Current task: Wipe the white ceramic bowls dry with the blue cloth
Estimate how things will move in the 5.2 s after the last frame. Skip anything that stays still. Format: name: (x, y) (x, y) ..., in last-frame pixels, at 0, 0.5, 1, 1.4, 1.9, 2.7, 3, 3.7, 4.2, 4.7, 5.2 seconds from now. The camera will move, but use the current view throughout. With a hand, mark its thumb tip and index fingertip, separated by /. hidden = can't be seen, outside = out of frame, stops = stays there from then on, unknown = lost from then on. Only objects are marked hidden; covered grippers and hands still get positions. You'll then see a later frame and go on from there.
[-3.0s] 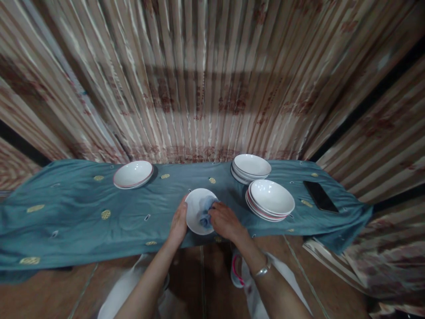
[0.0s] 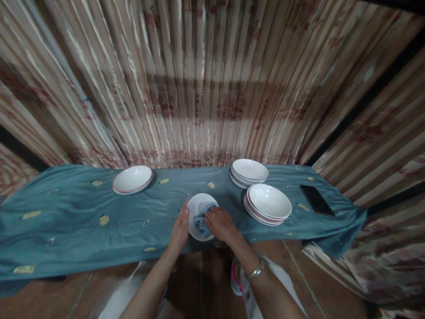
light blue cloth: (203, 218) (195, 209) (204, 216) (194, 215) (209, 206) (200, 206) (205, 209) (195, 206) (204, 216) (195, 212) (210, 204)
right hand: (206, 217)/(206, 222) (196, 216)/(192, 203) (206, 217)/(207, 220) (194, 216)/(188, 212) (212, 210)/(210, 210) (200, 216)/(196, 202) (208, 216)/(206, 214) (194, 217)/(192, 203) (204, 220)/(205, 221) (194, 217)/(189, 209) (213, 205)/(211, 205)

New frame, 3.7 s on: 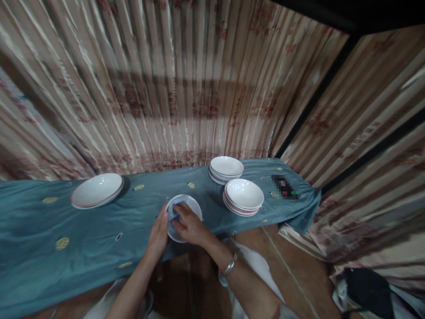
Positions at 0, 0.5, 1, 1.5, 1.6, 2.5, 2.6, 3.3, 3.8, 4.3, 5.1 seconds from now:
light blue cloth: (174, 211) (185, 219) (174, 216) (190, 206) (192, 207) (176, 215) (177, 215) (175, 235) (178, 201) (191, 208) (179, 203)
right hand: (174, 222)/(170, 209) (185, 223)/(186, 224) (173, 222)/(168, 214) (193, 207)/(191, 207) (196, 208)/(195, 208) (175, 229)/(169, 219) (178, 227)/(172, 216) (174, 235)/(173, 235) (180, 219)/(177, 201) (191, 219)/(190, 218) (175, 224)/(175, 204)

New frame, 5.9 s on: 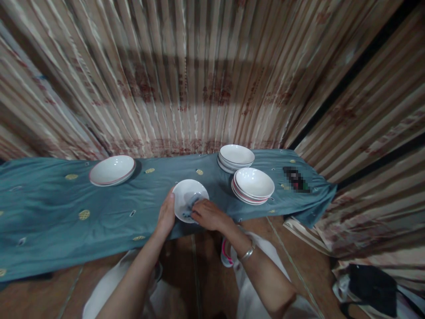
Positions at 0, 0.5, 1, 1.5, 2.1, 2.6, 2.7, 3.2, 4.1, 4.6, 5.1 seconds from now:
white ceramic bowl with red flower print: (191, 201) (188, 200) (186, 201) (182, 198) (174, 196) (164, 198) (163, 198) (159, 195) (162, 194) (169, 191) (176, 193)
light blue cloth: (192, 206) (188, 203) (213, 182) (212, 181) (173, 185) (181, 187) (180, 187) (170, 195) (176, 190) (169, 196) (174, 183)
left hand: (172, 192)/(179, 187) (170, 193)/(167, 183) (180, 204)/(182, 196) (195, 211)/(195, 208) (166, 198)/(169, 200) (150, 194)/(158, 189) (147, 194)/(156, 187) (144, 194)/(154, 186) (148, 192)/(155, 184) (156, 192)/(158, 192) (165, 193)/(170, 194)
right hand: (191, 214)/(193, 218) (188, 206)/(186, 206) (215, 180)/(212, 179) (213, 180)/(210, 179) (165, 207)/(162, 188) (182, 186)/(181, 180) (179, 190)/(181, 182) (160, 213)/(172, 191) (168, 206)/(172, 189) (157, 223)/(157, 201) (169, 198)/(167, 180)

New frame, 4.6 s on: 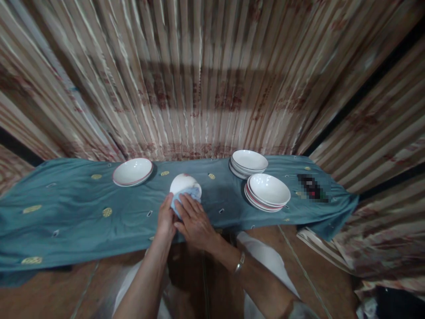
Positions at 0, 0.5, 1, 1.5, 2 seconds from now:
white ceramic bowl with red flower print: (185, 193) (192, 196) (191, 195) (181, 197) (175, 197)
light blue cloth: (186, 198) (191, 186) (199, 181) (196, 187) (186, 204)
left hand: (174, 194)/(175, 193) (183, 195)/(186, 196) (182, 195)/(186, 193) (168, 193)/(173, 186) (161, 195)/(168, 187)
right hand: (175, 224)/(175, 202) (186, 200)/(185, 183) (201, 186)/(199, 176) (196, 192)/(197, 184) (173, 222)/(185, 201)

